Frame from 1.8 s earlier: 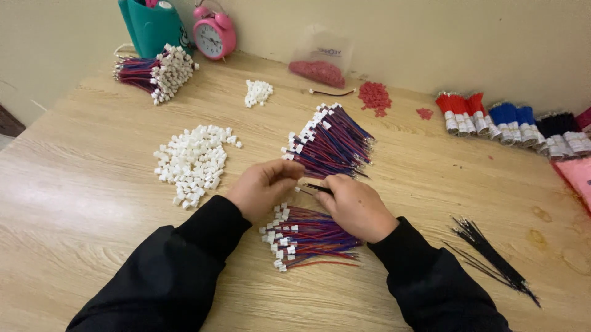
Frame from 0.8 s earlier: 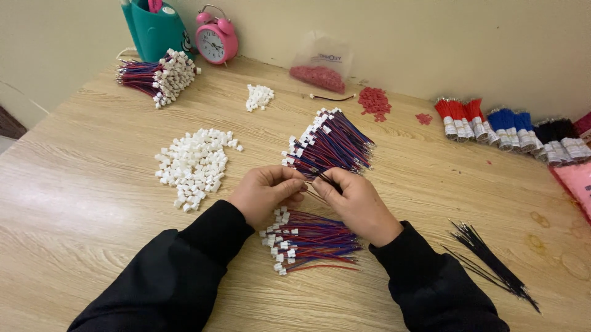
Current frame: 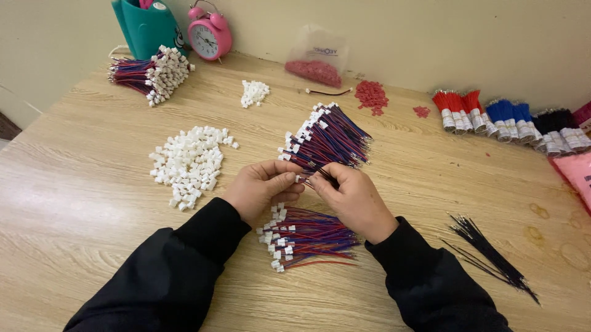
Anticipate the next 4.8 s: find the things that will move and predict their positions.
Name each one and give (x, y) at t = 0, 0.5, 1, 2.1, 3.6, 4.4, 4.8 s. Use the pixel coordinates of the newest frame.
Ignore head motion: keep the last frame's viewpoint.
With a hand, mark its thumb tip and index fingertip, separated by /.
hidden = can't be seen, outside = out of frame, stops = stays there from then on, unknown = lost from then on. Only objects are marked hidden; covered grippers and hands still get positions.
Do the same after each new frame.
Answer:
bunch of thin black wires: (329, 178) (324, 179) (322, 179) (319, 177) (313, 182) (325, 180) (328, 179)

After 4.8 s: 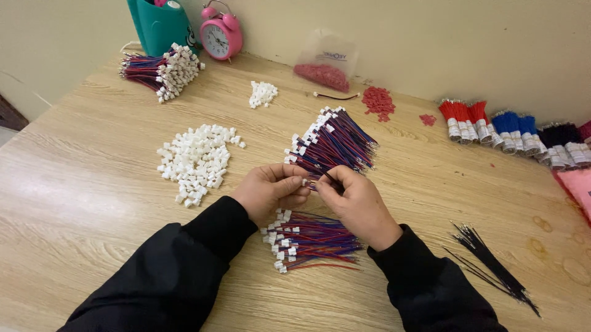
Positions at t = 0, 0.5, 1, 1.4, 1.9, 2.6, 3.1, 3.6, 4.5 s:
bunch of thin black wires: (333, 182) (334, 182) (333, 181) (331, 182) (333, 167) (325, 187) (333, 181) stops
left hand: (302, 180)/(306, 175) (301, 180)/(304, 175) (301, 178)/(305, 173) (302, 180)/(305, 173) (303, 176)/(304, 170) (296, 169)/(300, 169) (302, 184)/(306, 174) stops
right hand: (321, 185)/(319, 185) (321, 185)/(320, 187) (320, 184)/(320, 186) (319, 186)/(320, 188) (331, 165)/(327, 166) (322, 194)/(328, 189) (325, 182)/(322, 184) (322, 183)/(321, 183) (321, 184)/(322, 188)

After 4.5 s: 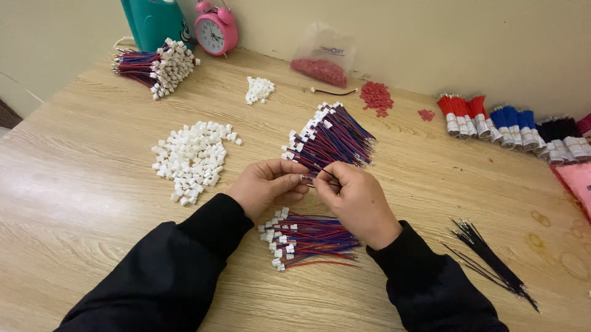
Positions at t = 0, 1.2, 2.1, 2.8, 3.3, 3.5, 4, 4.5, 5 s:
bunch of thin black wires: (331, 176) (311, 175) (323, 181) hidden hidden hidden hidden hidden hidden

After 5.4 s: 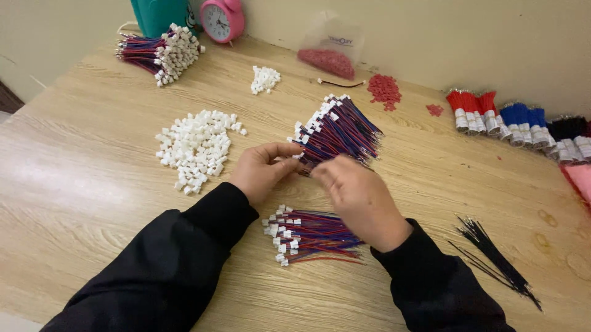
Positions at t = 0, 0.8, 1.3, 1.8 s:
left hand: (298, 165)/(299, 151) (305, 167)/(309, 164) stops
right hand: (314, 166)/(312, 175) (332, 180)/(333, 182) (325, 170)/(321, 172) (323, 172)/(325, 175)

